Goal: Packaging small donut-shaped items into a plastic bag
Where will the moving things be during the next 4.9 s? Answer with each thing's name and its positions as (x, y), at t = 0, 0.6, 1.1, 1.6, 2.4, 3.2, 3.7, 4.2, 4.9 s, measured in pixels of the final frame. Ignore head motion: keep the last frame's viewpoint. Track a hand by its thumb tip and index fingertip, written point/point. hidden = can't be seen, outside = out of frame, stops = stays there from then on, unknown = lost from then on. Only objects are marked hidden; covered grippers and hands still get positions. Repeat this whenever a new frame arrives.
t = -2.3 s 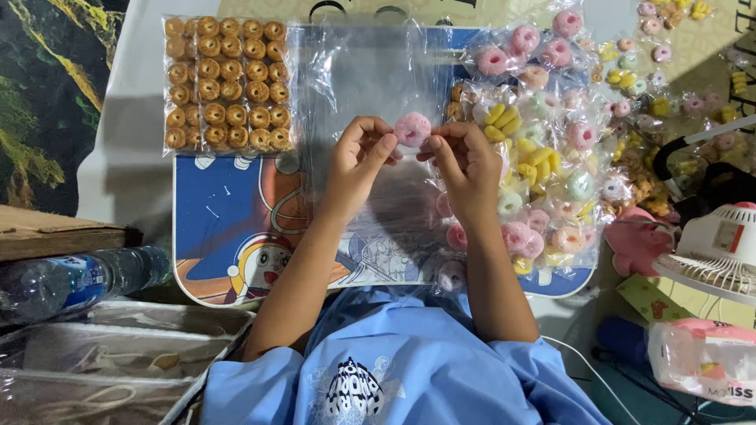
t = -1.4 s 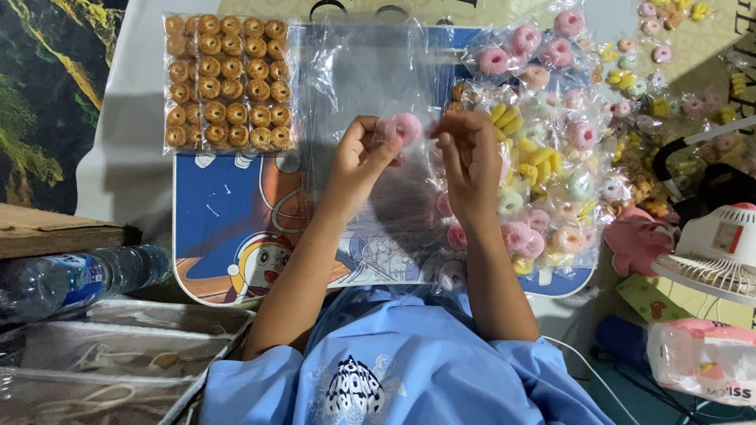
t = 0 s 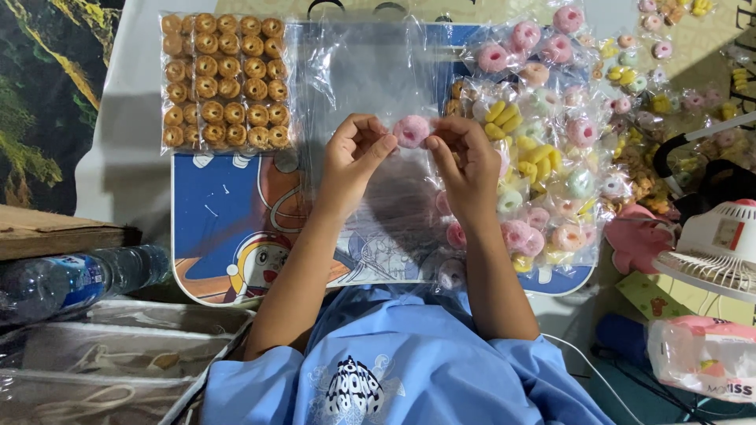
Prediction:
left hand: (395, 136)/(384, 132) (393, 137)/(383, 128) (381, 127)/(381, 127) (388, 132)/(385, 125) (403, 144)/(394, 131) (402, 145)/(394, 127) (398, 140)/(388, 121) (395, 134)/(385, 120) (394, 135)/(387, 127)

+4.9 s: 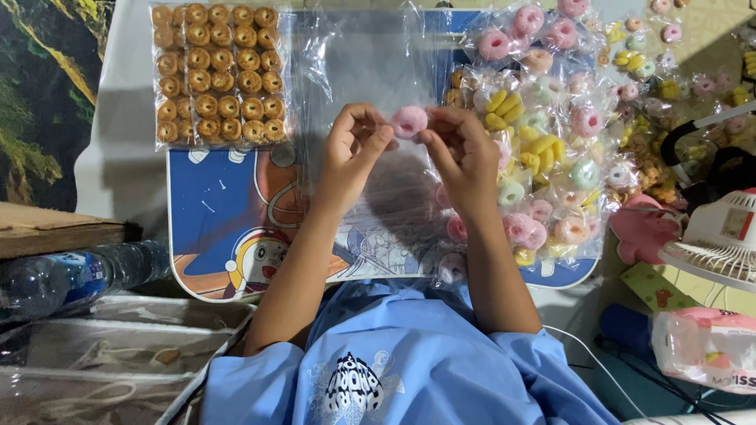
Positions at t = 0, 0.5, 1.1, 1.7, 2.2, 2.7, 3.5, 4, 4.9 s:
wrapped pink mini donut: (409, 122) (605, 101) (591, 203) (579, 189) (605, 198) (615, 207) (544, 216) (406, 219) (365, 208)
left hand: (390, 128)/(383, 120) (466, 312)/(484, 248) (472, 278)/(513, 219) (502, 264)/(534, 212) (510, 289)/(524, 223) (368, 199)/(358, 189) (354, 189)/(348, 189) (357, 177)/(364, 171) (358, 171)/(365, 161)
right hand: (423, 130)/(431, 112) (591, 127)/(609, 115) (623, 189)/(623, 199) (606, 175)/(600, 179) (636, 184)/(628, 173) (646, 192)/(649, 191) (583, 203)/(580, 201) (433, 218)/(445, 183) (393, 277)/(376, 228)

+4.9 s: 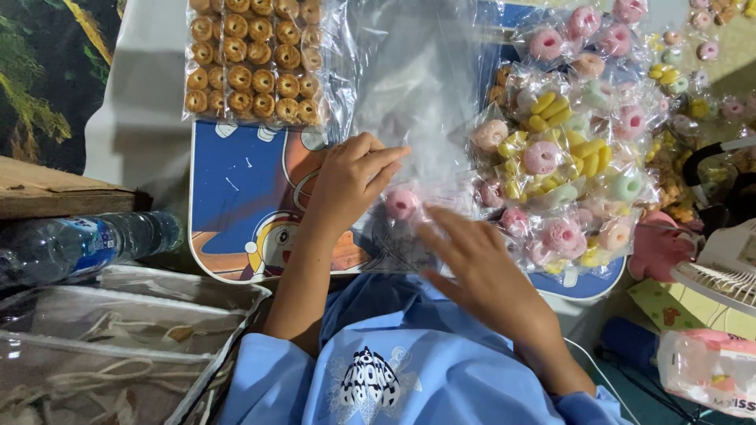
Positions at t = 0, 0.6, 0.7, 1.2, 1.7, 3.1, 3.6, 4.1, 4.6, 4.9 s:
wrapped pink mini donut: (402, 203) (430, 193) (427, 189) (391, 134) hidden (363, 83) (362, 69) (371, 69) (373, 63) (366, 52)
large clear plastic bag: (413, 104) (406, 103) (405, 103) (407, 97) stops
left hand: (398, 164)/(406, 154) (408, 172)/(426, 149) (410, 173)/(426, 151) (412, 177)/(432, 156) (408, 176)/(429, 154) (417, 182)/(439, 172) (419, 182)/(436, 165) (418, 191)/(439, 177) stops
right hand: (423, 276)/(412, 225) (371, 234)/(382, 185) (371, 226)/(381, 181) (387, 200)/(380, 169) (398, 197)/(396, 197) (369, 130)/(352, 91) (374, 129)/(361, 90) (386, 138)/(370, 98) (377, 118)/(374, 87) (377, 116)/(365, 80)

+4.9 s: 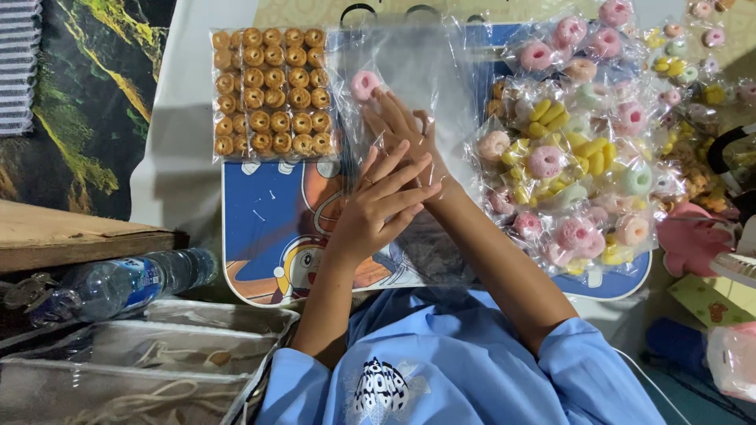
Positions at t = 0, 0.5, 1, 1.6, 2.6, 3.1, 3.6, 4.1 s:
wrapped pink mini donut: (366, 85) (373, 76) (378, 65) (369, 64) (373, 69) (376, 69) stops
right hand: (383, 141)/(368, 109) (369, 133)/(372, 113) (382, 108)/(377, 85) (376, 117)/(362, 88) (379, 108)/(371, 82) (380, 114)/(376, 91) (381, 129)/(390, 98) (373, 123)/(380, 90)

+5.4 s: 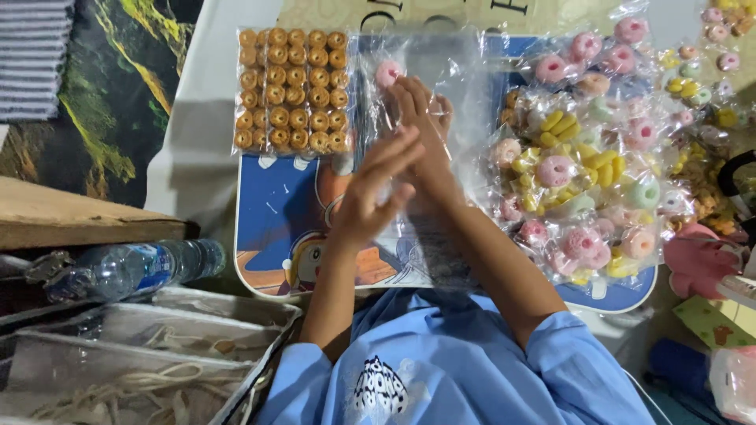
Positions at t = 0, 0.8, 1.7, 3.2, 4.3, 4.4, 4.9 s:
wrapped pale green and pink mini donut: hidden hidden hidden (736, 223) (446, 127) (430, 136) (412, 115)
left hand: (413, 186)/(421, 147) (396, 90)/(409, 81) (396, 91)/(404, 81) (407, 141)/(401, 156) (402, 105)/(443, 101) (425, 125)/(431, 102) (409, 122)/(402, 92)
right hand: (403, 117)/(388, 84) (393, 117)/(396, 90) (388, 126)/(393, 93) (752, 229)/outside (462, 197)/(453, 152) (454, 193)/(442, 163) (433, 184)/(476, 130)

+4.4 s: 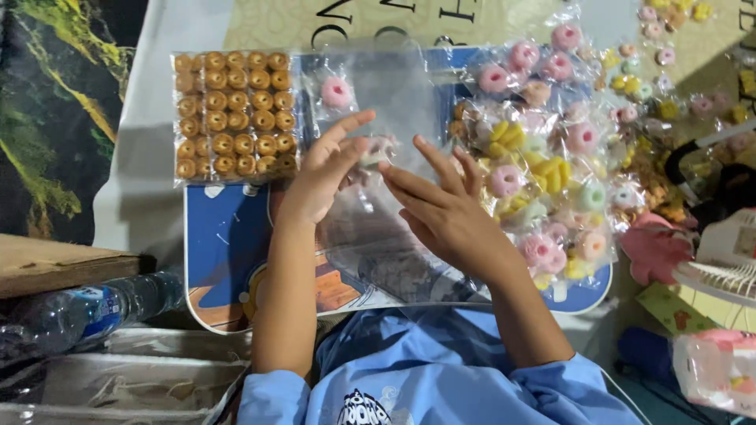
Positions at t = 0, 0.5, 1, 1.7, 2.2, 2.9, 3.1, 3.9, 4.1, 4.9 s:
wrapped pale green and pink mini donut: (373, 152) (352, 132) (382, 158) (381, 162) (383, 165) (367, 133) (366, 139) (386, 142) (382, 143) (379, 151)
left hand: (365, 142)/(374, 117) (349, 140)/(341, 110) (374, 160)/(376, 132) (372, 149)/(371, 141) (368, 144)/(368, 139) (362, 151)/(356, 124) (353, 142)/(351, 117) (370, 151)/(365, 125) (359, 144)/(360, 136) (353, 140)/(358, 139)
right hand: (404, 207)/(386, 180) (378, 202)/(417, 144) (403, 154)/(407, 145) (403, 150)/(404, 149) (406, 151)/(407, 150) (393, 171)/(379, 148) (396, 162)/(409, 136) (405, 156)/(408, 151) (403, 156)/(406, 150) (402, 155)/(404, 143)

